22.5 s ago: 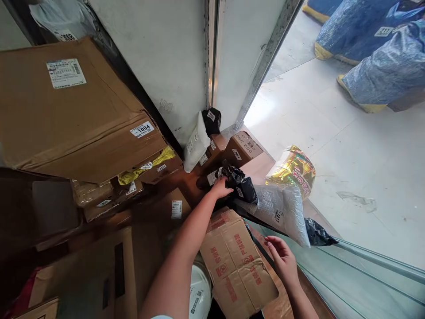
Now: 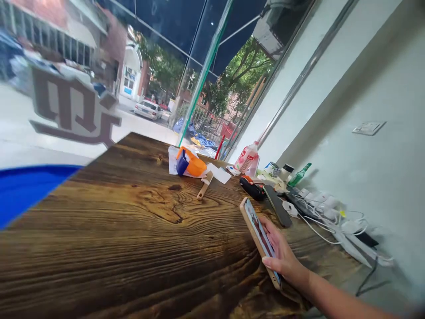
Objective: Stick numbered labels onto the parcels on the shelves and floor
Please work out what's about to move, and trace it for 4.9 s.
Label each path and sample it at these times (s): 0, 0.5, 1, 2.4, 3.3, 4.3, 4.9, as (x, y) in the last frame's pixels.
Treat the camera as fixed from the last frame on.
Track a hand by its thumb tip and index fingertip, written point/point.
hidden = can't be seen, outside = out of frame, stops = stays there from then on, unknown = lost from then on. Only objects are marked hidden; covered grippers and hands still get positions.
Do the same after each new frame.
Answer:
smartphone in a tan case: (260, 242) (326, 252) outside outside hidden hidden hidden
flat black mailer bag with white shipping label: hidden hidden hidden (329, 284) (271, 271) stops
right hand: (264, 259)/(256, 220) (343, 274)/(317, 235) outside outside unknown

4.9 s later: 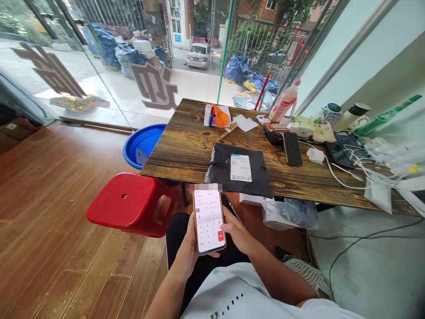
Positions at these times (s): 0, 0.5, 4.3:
smartphone in a tan case: (209, 220) (216, 230) (280, 184)
left hand: (194, 221)/(200, 206) (205, 238)/(205, 216) unknown
right hand: (219, 226)/(209, 212) (227, 233)/(213, 220) (316, 173)/(265, 168)

